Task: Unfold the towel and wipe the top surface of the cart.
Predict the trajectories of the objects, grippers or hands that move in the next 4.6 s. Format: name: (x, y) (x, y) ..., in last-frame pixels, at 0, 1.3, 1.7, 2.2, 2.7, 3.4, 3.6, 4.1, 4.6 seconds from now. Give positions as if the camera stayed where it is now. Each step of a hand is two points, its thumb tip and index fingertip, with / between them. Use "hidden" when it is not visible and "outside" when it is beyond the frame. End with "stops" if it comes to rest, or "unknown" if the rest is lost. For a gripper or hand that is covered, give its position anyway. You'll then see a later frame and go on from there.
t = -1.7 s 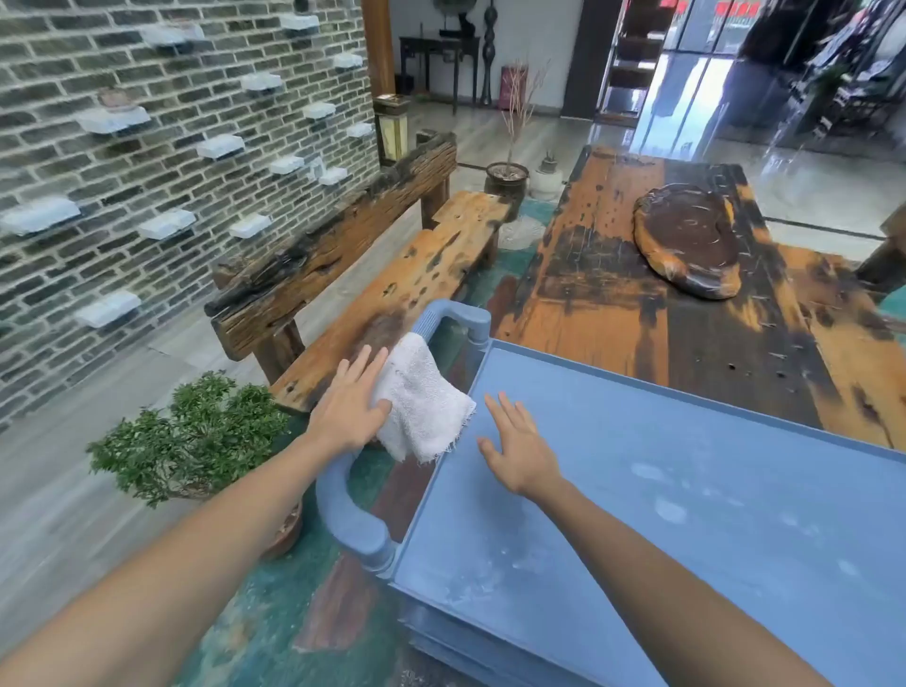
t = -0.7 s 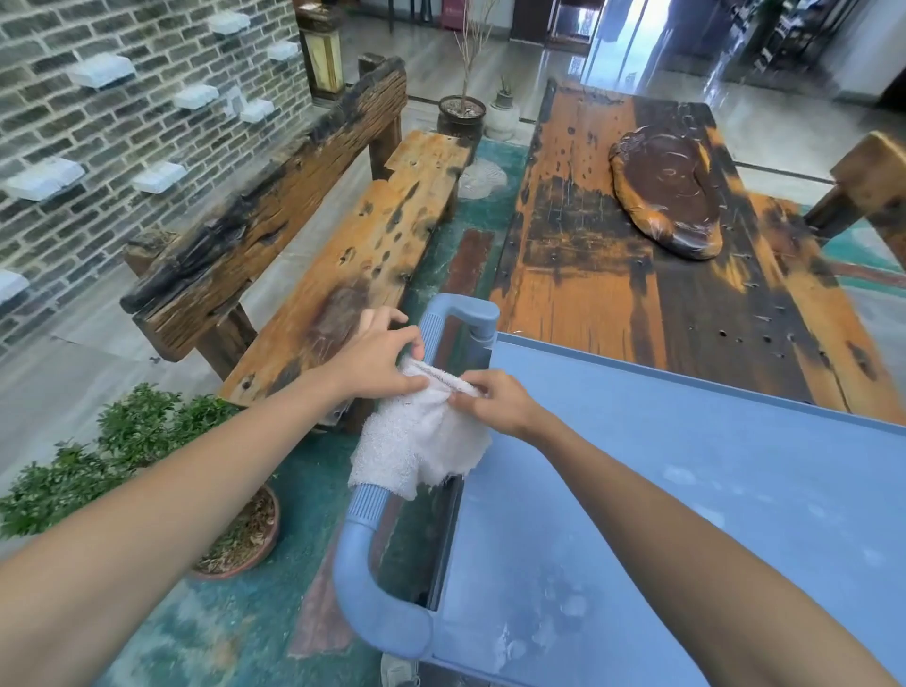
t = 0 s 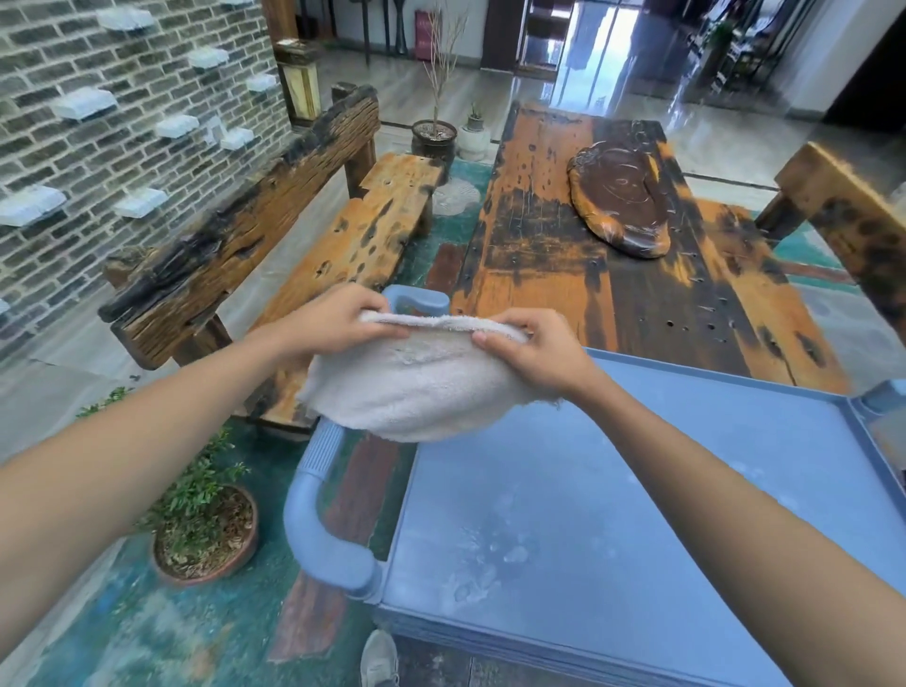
white towel: (420, 378) (667, 412) (645, 462) (543, 583) (508, 540) (500, 543) (493, 513) (499, 378) (503, 357)
left hand: (412, 334)/(382, 341) (643, 281)/(615, 255) (569, 425)/(543, 408) (463, 529)/(454, 525) (435, 447)/(437, 425) (425, 395)/(433, 390) (427, 389)/(434, 379) (427, 388)/(433, 376) (461, 365)/(440, 370)
right hand: (476, 333)/(476, 338) (843, 289)/(832, 284) (743, 428)/(752, 442) (622, 530)/(626, 534) (573, 490)/(574, 458) (452, 594)/(424, 559) (453, 550)/(429, 516) (459, 388)/(447, 369) (463, 357)/(456, 340)

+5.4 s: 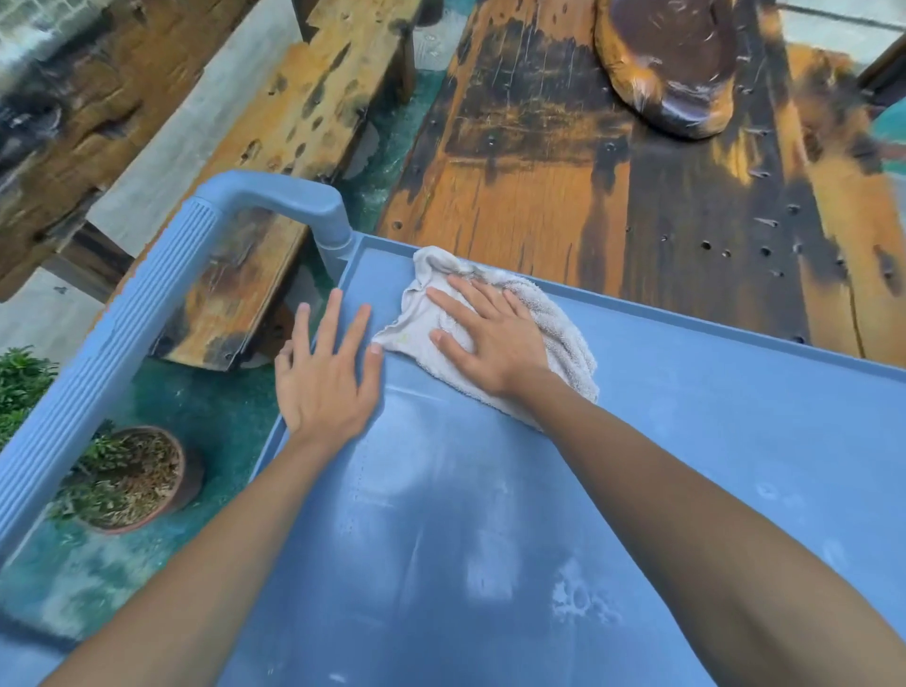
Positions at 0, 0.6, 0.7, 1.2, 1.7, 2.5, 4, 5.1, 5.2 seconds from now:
white towel: (488, 334) (620, 376) (621, 376) (702, 399) (880, 456) outside (780, 544) (463, 427) (433, 427)
left hand: (372, 347)/(358, 309) (556, 377)/(522, 338) (553, 384)/(514, 340) (555, 384)/(544, 338) (562, 384)/(550, 341) (569, 385)/(554, 340) (388, 413)/(388, 371) (278, 365)/(275, 319) (276, 365)/(276, 321)
right hand: (440, 330)/(435, 289) (565, 353)/(565, 311) (568, 354)/(567, 312) (661, 379)/(657, 337) (836, 418)/(839, 378) outside (712, 474)/(768, 468) (382, 428)/(397, 372) (353, 441)/(359, 382)

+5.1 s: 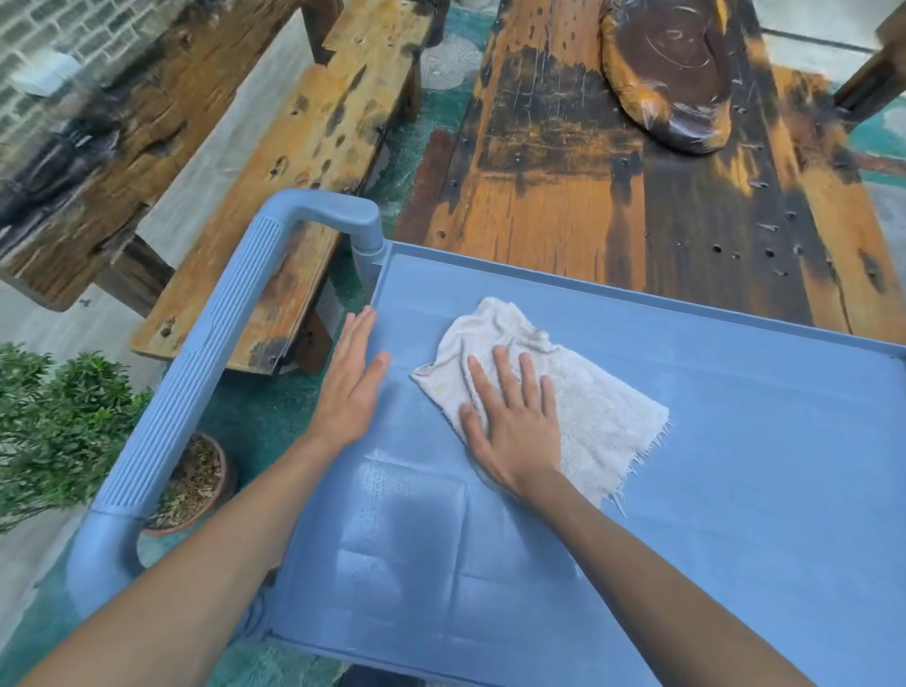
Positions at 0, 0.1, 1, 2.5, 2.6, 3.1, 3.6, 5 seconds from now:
white towel: (541, 404) (515, 404) (459, 443) (594, 511) (598, 510) (735, 532) (759, 539) outside
left hand: (385, 352)/(373, 314) (383, 352)/(373, 316) (391, 349)/(377, 311) (514, 424)/(503, 384) (537, 433)/(523, 391) (541, 434)/(538, 390) (729, 488)/(699, 432) (721, 501)/(696, 444)
right hand: (469, 407)/(477, 359) (445, 419)/(446, 368) (386, 408)/(445, 379) (548, 522)/(558, 456) (554, 527)/(557, 461) (684, 538)/(683, 479) (717, 544)/(707, 482) outside

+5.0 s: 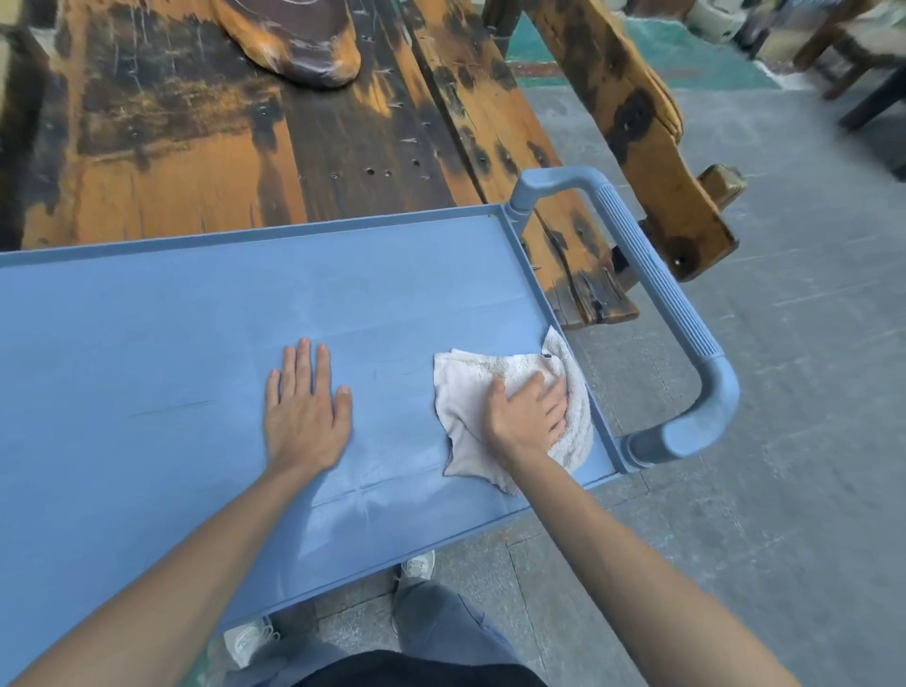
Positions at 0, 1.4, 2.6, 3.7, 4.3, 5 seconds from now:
white towel: (510, 414) (494, 434) (348, 482) outside outside outside
left hand: (338, 390)/(316, 351) (335, 391)/(332, 350) outside outside outside outside
right hand: (501, 378)/(538, 373) (480, 450)/(466, 412) (314, 496)/(335, 443) outside outside outside

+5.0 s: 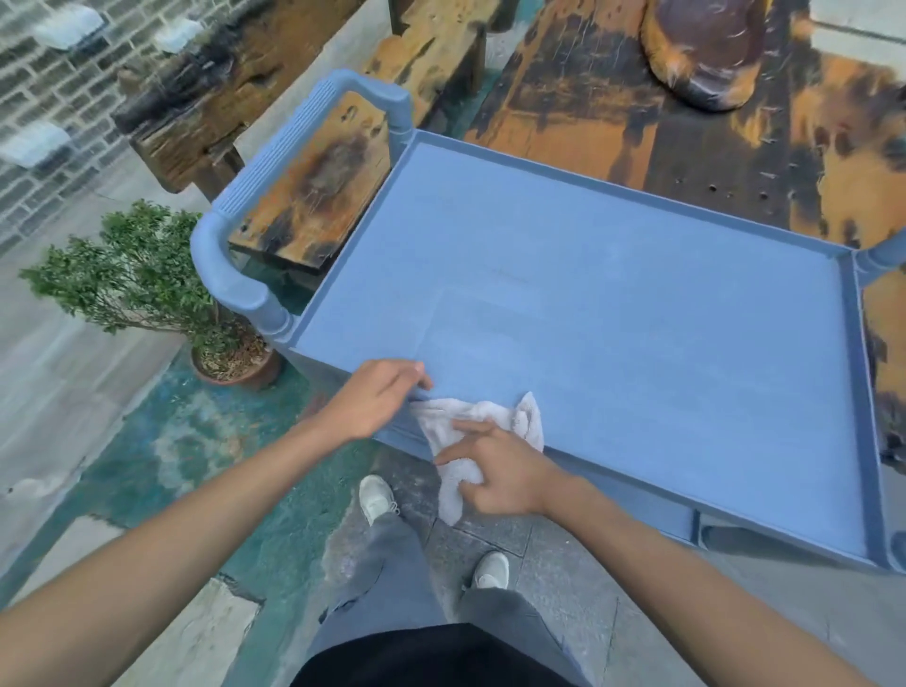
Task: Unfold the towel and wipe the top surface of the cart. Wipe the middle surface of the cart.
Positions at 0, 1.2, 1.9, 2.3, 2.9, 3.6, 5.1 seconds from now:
white towel: (476, 443) (433, 426) (432, 417) (422, 416) (414, 373) (443, 293) (531, 312)
left hand: (423, 366)/(431, 393) (389, 419)/(405, 417) (395, 425)/(401, 422) (385, 353)/(382, 345) (387, 334)/(390, 325) (398, 342)/(399, 342) (506, 351)/(490, 348)
right hand: (464, 485)/(432, 460) (470, 438)/(457, 417) (444, 446)/(427, 429) (405, 442)/(390, 419) (394, 386)/(379, 369) (417, 298)/(421, 278) (518, 319)/(515, 293)

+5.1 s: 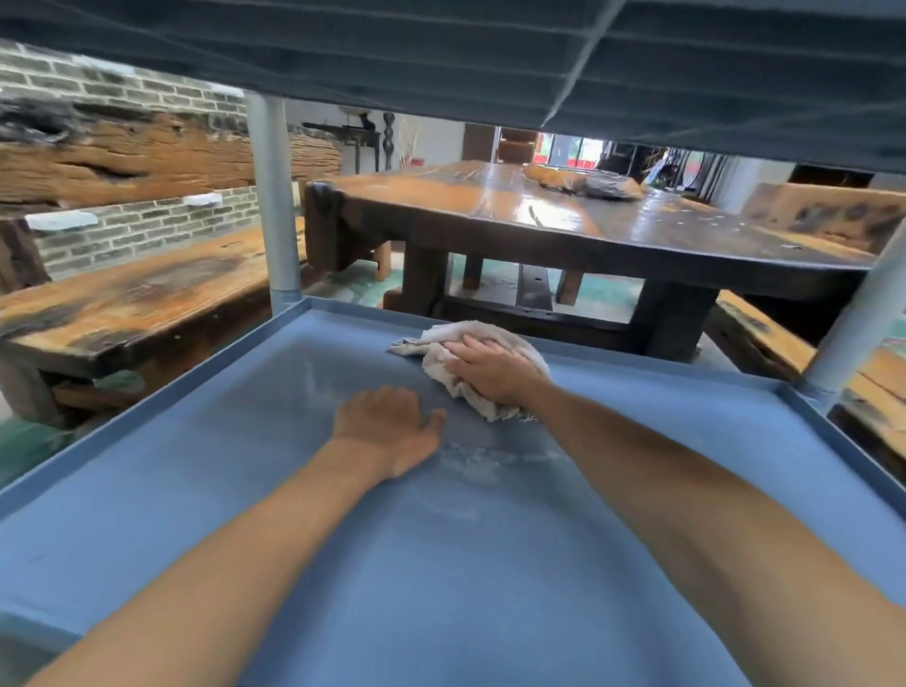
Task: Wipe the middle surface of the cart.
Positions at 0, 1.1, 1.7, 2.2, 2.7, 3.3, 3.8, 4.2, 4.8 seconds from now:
white towel: (477, 365) (774, 425) (820, 481) (796, 493) (669, 457) (466, 408) (343, 395) (364, 383) (309, 407)
left hand: (440, 405)/(407, 418) (465, 412)/(401, 422) (224, 385)/(197, 377) (201, 375)/(184, 387) (190, 398)/(175, 382) (151, 354)/(169, 382) (160, 348)/(192, 387) (136, 350)/(161, 360) (130, 330)/(162, 364)
right hand: (456, 365)/(445, 348) (741, 404)/(734, 392) (769, 448)/(767, 436) (698, 439)/(722, 425) (585, 427)/(601, 407) (390, 379)/(403, 358) (279, 395)/(252, 378) (270, 353)/(313, 351) (171, 409)/(180, 384)

